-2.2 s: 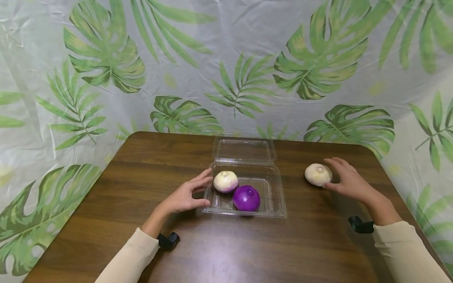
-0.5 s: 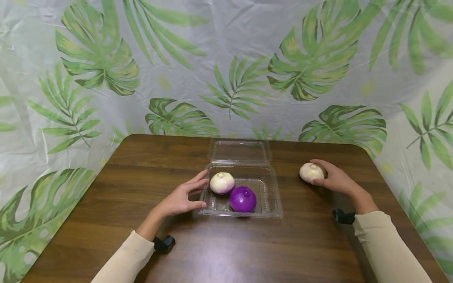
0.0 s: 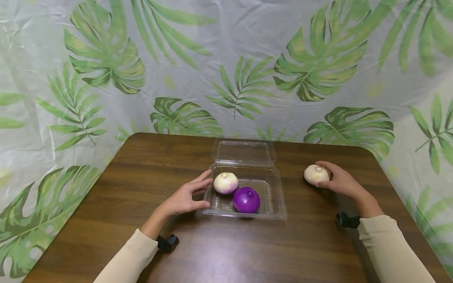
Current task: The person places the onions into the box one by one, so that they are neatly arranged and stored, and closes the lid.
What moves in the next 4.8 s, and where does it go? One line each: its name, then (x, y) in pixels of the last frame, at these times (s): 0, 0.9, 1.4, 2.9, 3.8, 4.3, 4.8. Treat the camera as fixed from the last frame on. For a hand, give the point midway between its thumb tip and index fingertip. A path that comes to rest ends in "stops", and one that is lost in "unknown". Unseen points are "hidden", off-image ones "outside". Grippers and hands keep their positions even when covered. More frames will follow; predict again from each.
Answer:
large white onion: (316, 175) (324, 182) (327, 182) (301, 190) (294, 188) (290, 175) (282, 174)
right hand: (316, 173) (324, 179) (328, 181) (302, 190) (296, 187) (292, 175) (285, 174)

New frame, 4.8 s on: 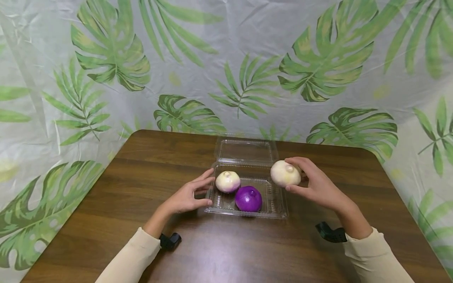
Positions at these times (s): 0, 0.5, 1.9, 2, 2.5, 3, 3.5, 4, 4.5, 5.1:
large white onion: (285, 174) (276, 178) (266, 177) (265, 178) (264, 180) (262, 183) stops
right hand: (288, 173) (277, 178) (268, 177) (268, 178) (266, 179) (265, 182) (264, 182) (264, 181) (265, 182) (286, 181)

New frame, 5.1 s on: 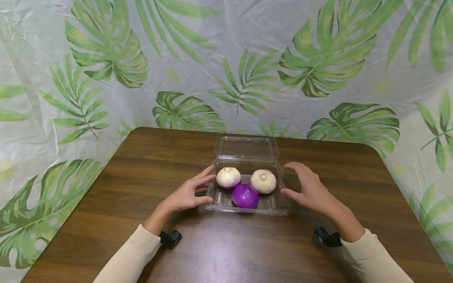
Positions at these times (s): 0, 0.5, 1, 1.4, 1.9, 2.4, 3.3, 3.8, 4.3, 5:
right hand: (286, 178) (310, 189) (304, 185) (300, 177) (292, 159) (288, 154) (283, 145) (278, 147) stops

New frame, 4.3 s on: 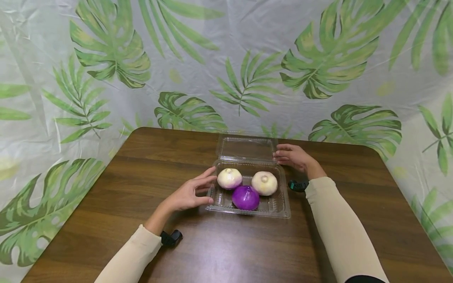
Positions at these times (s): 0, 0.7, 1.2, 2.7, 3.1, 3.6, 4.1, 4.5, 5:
clear plastic box with hinged lid: (248, 178) (249, 175) (249, 168) (250, 166) (250, 166) (252, 164) stops
left hand: (219, 188) (219, 189) (218, 188) (222, 140) (223, 137) (223, 130) stops
right hand: (279, 148) (281, 145) (282, 145) (283, 143) (287, 135) (289, 131) (290, 127) stops

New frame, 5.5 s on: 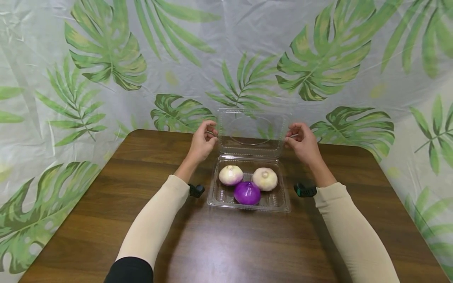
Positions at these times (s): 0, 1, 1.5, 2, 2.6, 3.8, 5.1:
clear plastic box with hinged lid: (251, 163) (253, 162) (252, 165) (253, 166) (253, 169) (252, 175) (255, 172)
left hand: (220, 132) (222, 138) (221, 141) (218, 138) (219, 142) (222, 165) (224, 165)
right hand: (289, 134) (293, 141) (295, 144) (298, 143) (297, 149) (292, 169) (293, 172)

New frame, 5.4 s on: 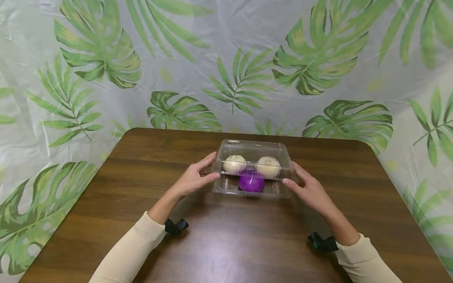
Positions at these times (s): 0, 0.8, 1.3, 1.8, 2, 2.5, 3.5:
left hand: (221, 164) (219, 175) (217, 181) (220, 187) (220, 188) (220, 186) (220, 184)
right hand: (289, 169) (286, 179) (286, 179) (282, 193) (282, 193) (283, 191) (283, 188)

